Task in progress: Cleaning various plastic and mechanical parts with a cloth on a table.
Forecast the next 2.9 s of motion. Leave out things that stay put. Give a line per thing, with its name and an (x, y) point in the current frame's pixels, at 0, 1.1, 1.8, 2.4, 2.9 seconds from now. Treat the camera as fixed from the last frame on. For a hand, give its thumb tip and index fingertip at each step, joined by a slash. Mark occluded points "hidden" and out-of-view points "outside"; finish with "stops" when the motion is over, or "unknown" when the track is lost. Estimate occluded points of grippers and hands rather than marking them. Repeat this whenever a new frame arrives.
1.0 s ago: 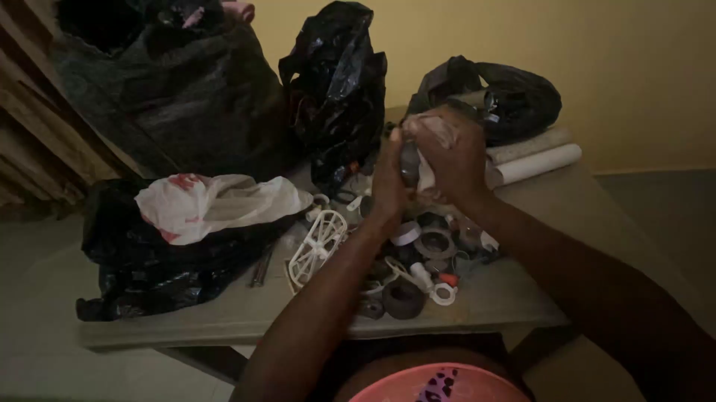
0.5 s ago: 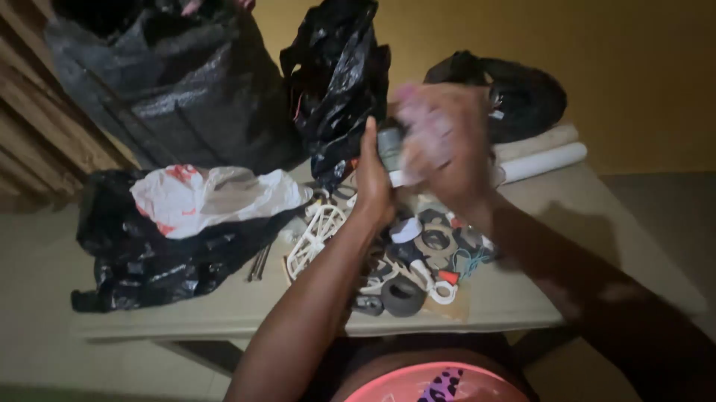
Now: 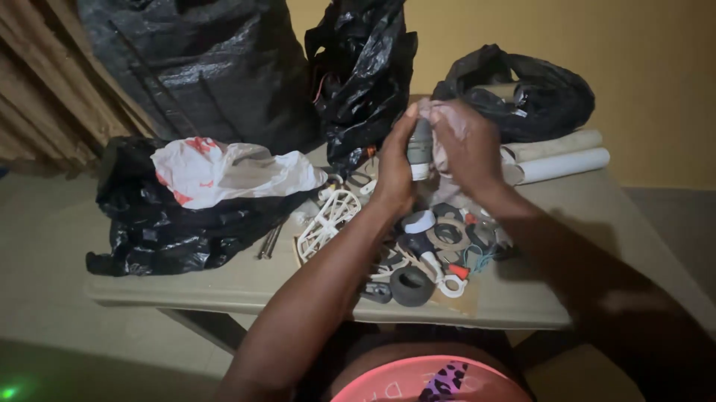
right hand: (438, 116)/(436, 106) (432, 121)/(422, 102) (436, 121)/(434, 102) (429, 124)/(431, 114) (431, 119)/(428, 115)

